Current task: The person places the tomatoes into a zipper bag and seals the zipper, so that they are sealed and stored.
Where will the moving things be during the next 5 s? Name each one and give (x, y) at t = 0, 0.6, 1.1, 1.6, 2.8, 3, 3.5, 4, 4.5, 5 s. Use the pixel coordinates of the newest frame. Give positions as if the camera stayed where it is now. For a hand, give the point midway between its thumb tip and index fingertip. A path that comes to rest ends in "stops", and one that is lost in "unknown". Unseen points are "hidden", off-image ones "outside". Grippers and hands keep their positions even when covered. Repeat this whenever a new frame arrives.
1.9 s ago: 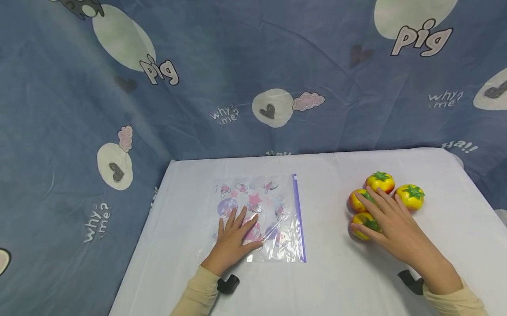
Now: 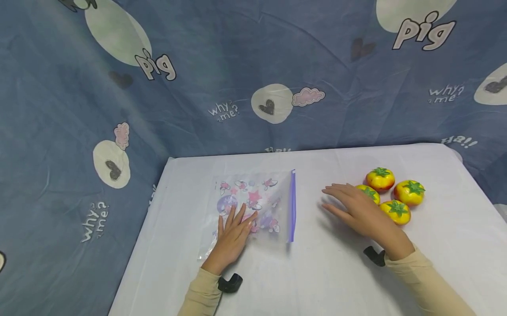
right hand: (316, 200) (292, 194) (286, 190) stops

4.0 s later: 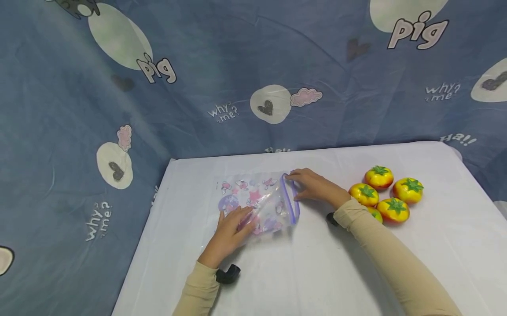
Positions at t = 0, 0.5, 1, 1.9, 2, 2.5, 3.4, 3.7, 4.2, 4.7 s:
left hand: (247, 215) (274, 200) (292, 205) (282, 215) (280, 216) (273, 210) (269, 209) stops
right hand: (283, 188) (282, 189) (283, 190) (284, 191) (284, 191) (284, 191) (283, 193) (285, 194) (292, 189) (320, 183)

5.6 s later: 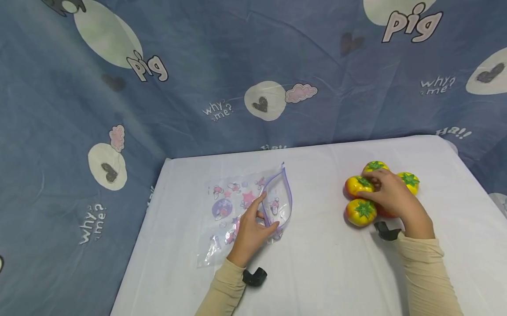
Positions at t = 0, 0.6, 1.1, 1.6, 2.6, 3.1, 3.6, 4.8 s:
yellow-red tomato: (360, 188) (357, 187) (351, 181) (336, 181) (305, 189) (292, 192) (284, 195) (279, 195)
right hand: (349, 184) (348, 186) (342, 180) (329, 180) (298, 189) (285, 192) (275, 195) (276, 195)

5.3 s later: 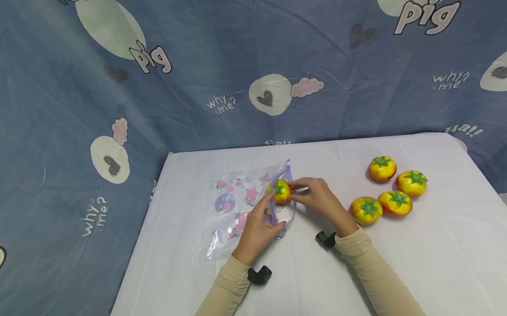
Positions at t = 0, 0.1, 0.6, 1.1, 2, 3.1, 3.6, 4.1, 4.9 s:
yellow-red tomato: (280, 191) (279, 192) (273, 191) (268, 190) stops
right hand: (280, 191) (279, 191) (273, 192) (270, 191) (268, 191) (277, 197) (288, 198) (306, 197) (342, 201)

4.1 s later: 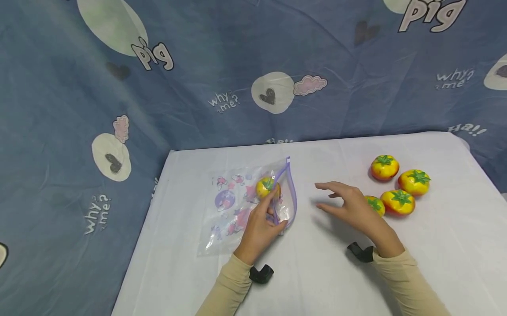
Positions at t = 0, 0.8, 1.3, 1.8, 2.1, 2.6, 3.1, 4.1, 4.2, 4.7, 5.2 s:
yellow-red tomato: (372, 207) (372, 207) (369, 209) (367, 208) (362, 207) (359, 205) (354, 201) (332, 195) (329, 195) (313, 192) (300, 191)
right hand: (309, 196) (345, 199) (357, 205) (354, 207) (348, 204) (349, 205) (347, 200) (329, 196) (325, 195) (310, 193) (297, 192)

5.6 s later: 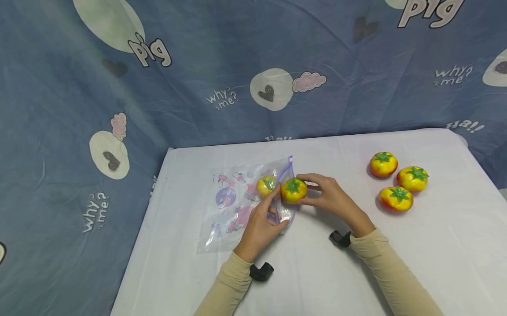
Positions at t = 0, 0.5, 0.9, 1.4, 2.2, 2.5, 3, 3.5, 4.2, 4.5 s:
yellow-red tomato: (294, 190) (290, 191) (289, 192) (285, 194) (280, 195) (277, 194) (272, 190) (269, 189) stops
right hand: (290, 190) (285, 192) (285, 192) (280, 193) (274, 195) (272, 193) (269, 190) stops

